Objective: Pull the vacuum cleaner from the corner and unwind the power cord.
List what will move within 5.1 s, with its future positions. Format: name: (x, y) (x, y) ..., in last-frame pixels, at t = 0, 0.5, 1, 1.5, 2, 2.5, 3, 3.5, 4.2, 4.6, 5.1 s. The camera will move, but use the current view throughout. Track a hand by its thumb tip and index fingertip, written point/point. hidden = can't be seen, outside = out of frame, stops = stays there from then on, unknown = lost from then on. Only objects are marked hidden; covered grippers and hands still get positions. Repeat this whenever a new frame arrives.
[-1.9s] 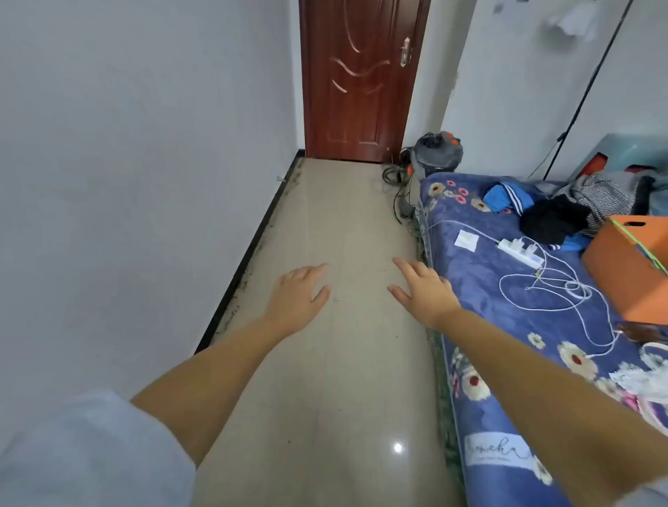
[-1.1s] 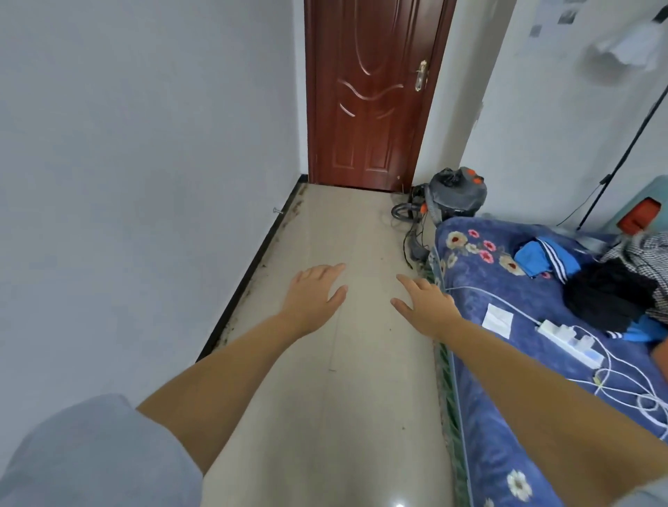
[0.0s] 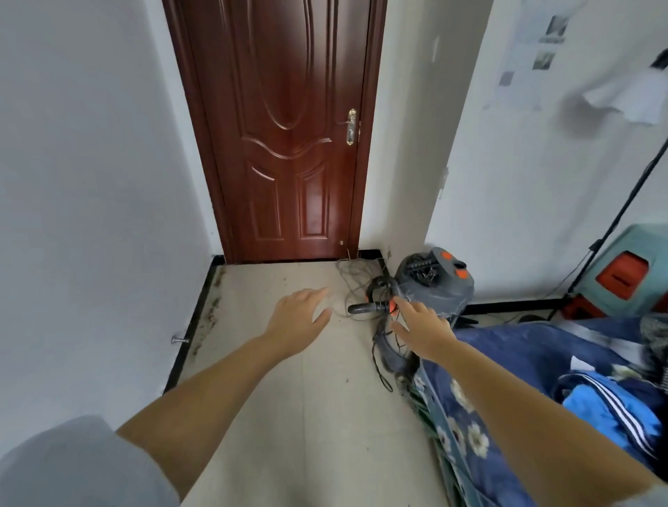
grey canister vacuum cleaner: (433, 287) (433, 287) (433, 287) (433, 283) (434, 297) (425, 296) (398, 299) (361, 305) (334, 346) (328, 390) (325, 479)
left hand: (331, 307)/(327, 288) (354, 216)/(350, 229) (408, 220)/(407, 224) (414, 246)/(415, 247) (418, 264)/(418, 254) (403, 267)/(403, 253) (374, 278)/(370, 260) (336, 290)/(327, 273) (308, 346)/(287, 325) (302, 405)/(272, 380) outside/(252, 490)
right hand: (392, 320)/(395, 295) (390, 238)/(393, 241) (439, 237)/(442, 247) (437, 259)/(436, 261) (436, 266)/(438, 278) (425, 267)/(421, 276) (398, 272)/(395, 282) (361, 281)/(358, 289) (334, 324)/(334, 334) (328, 371)/(331, 385) (326, 470)/(332, 484)

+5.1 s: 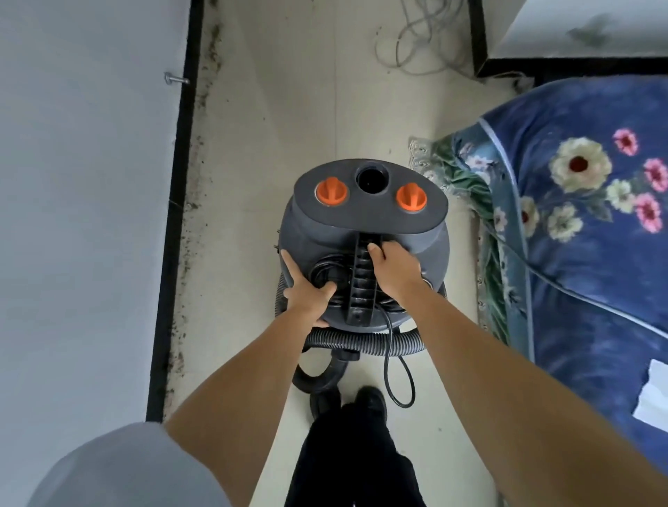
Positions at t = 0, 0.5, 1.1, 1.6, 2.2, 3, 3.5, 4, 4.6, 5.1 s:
grey canister vacuum cleaner: (364, 248) (365, 325) (374, 414) (364, 460) (346, 451) stops
black power cord with plug: (353, 280) (353, 280) (353, 280) (353, 280) outside outside hidden hidden hidden hidden
left hand: (328, 285)/(279, 250) (332, 437)/(273, 407) outside outside outside outside unknown
right hand: (374, 241)/(379, 256) (376, 401)/(381, 409) outside outside outside outside unknown

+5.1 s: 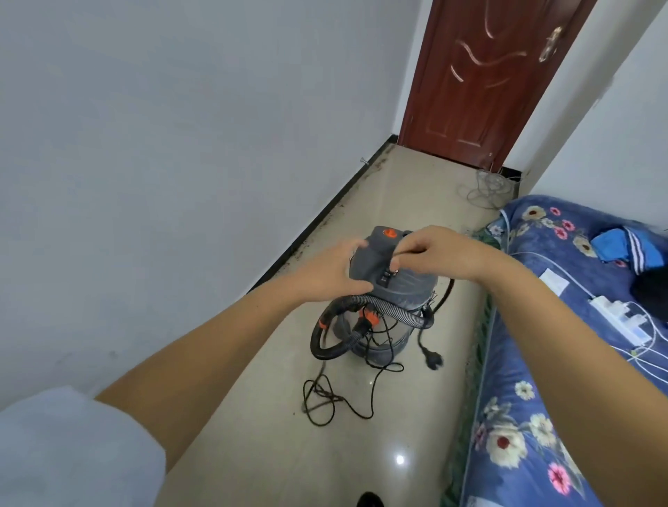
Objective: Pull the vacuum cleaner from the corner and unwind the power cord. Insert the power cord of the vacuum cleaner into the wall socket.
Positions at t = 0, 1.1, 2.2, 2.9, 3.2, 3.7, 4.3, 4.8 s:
black power cord with plug: (423, 314) (323, 328) (106, 395) (145, 436) (128, 420) (121, 431) (125, 431) (136, 423)
left hand: (373, 284)/(368, 253) (279, 361)/(295, 396) (138, 417)/(137, 416) (155, 449)/(162, 444) (75, 441)/(84, 423) (50, 414)/(38, 409) (50, 412)/(38, 407) (79, 416)/(72, 405)
right hand: (388, 262)/(392, 277) (305, 170)/(298, 147) (19, 359)/(20, 379) (116, 411)/(113, 427) (112, 402)/(105, 414) (94, 406)/(89, 419) (87, 403)/(83, 417) (114, 396)/(121, 405)

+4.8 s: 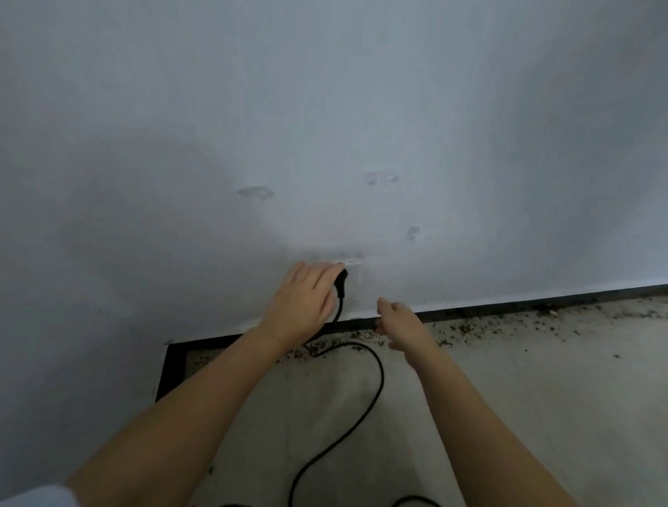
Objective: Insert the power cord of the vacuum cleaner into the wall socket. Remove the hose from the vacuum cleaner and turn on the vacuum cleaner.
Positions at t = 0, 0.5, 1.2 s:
left hand: (334, 288)/(335, 262) (634, 162)/(590, 162) unknown
right hand: (379, 297)/(374, 317) outside/(628, 250) unknown

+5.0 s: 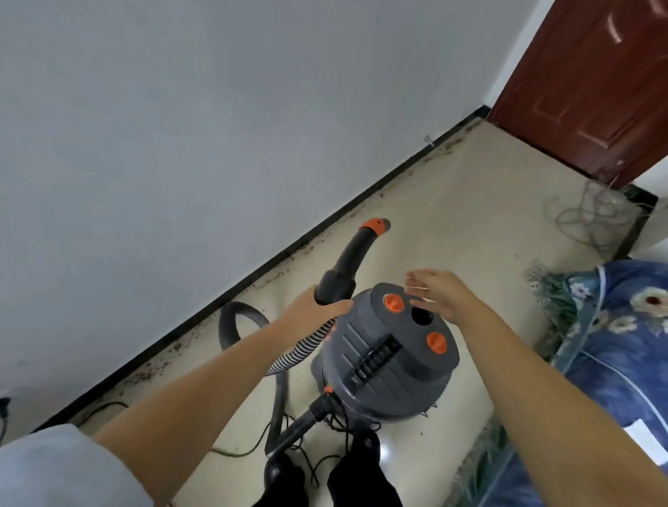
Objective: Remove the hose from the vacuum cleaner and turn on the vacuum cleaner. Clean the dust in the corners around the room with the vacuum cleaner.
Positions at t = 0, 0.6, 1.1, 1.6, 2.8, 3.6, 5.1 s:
vacuum hose with black and orange nozzle: (342, 274) (388, 322) (394, 316) (390, 315) hidden hidden outside
left hand: (355, 303)/(344, 301) (407, 347)/(393, 350) (413, 338)/(397, 338) (409, 340)/(392, 340) outside outside outside
right hand: (411, 278)/(404, 281) (441, 344)/(433, 336) (435, 343)/(433, 338) (432, 336)/(435, 336) unknown

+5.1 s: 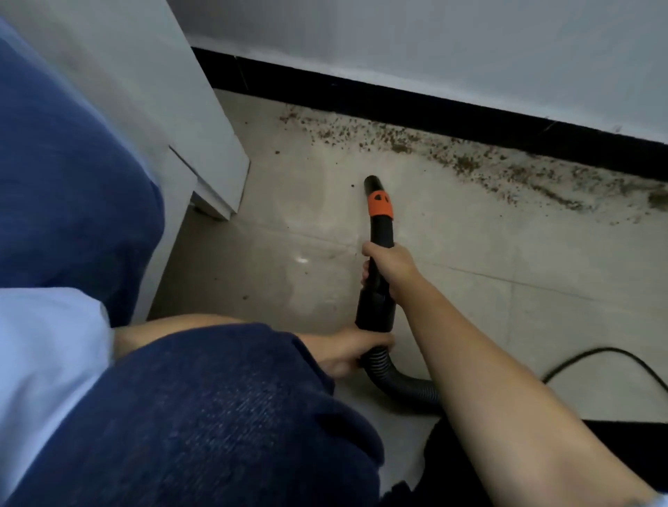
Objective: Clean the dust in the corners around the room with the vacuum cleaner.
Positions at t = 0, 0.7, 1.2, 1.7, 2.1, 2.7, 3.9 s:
vacuum hose with black and orange nozzle: (380, 256) (317, 230) (358, 216) (286, 213) (336, 206) (297, 198) (283, 172)
left hand: (394, 346)/(390, 336) (340, 301)/(327, 291) (352, 294)/(347, 283) (314, 278)/(305, 277) (335, 279)/(323, 273) (322, 266)/(314, 266) (305, 240)/(296, 239)
right hand: (360, 256)/(368, 254) (300, 229)/(307, 227) (339, 216)/(347, 217) (269, 214)/(277, 212) (318, 207)/(324, 208) (279, 201)/(286, 200) (266, 176)/(272, 177)

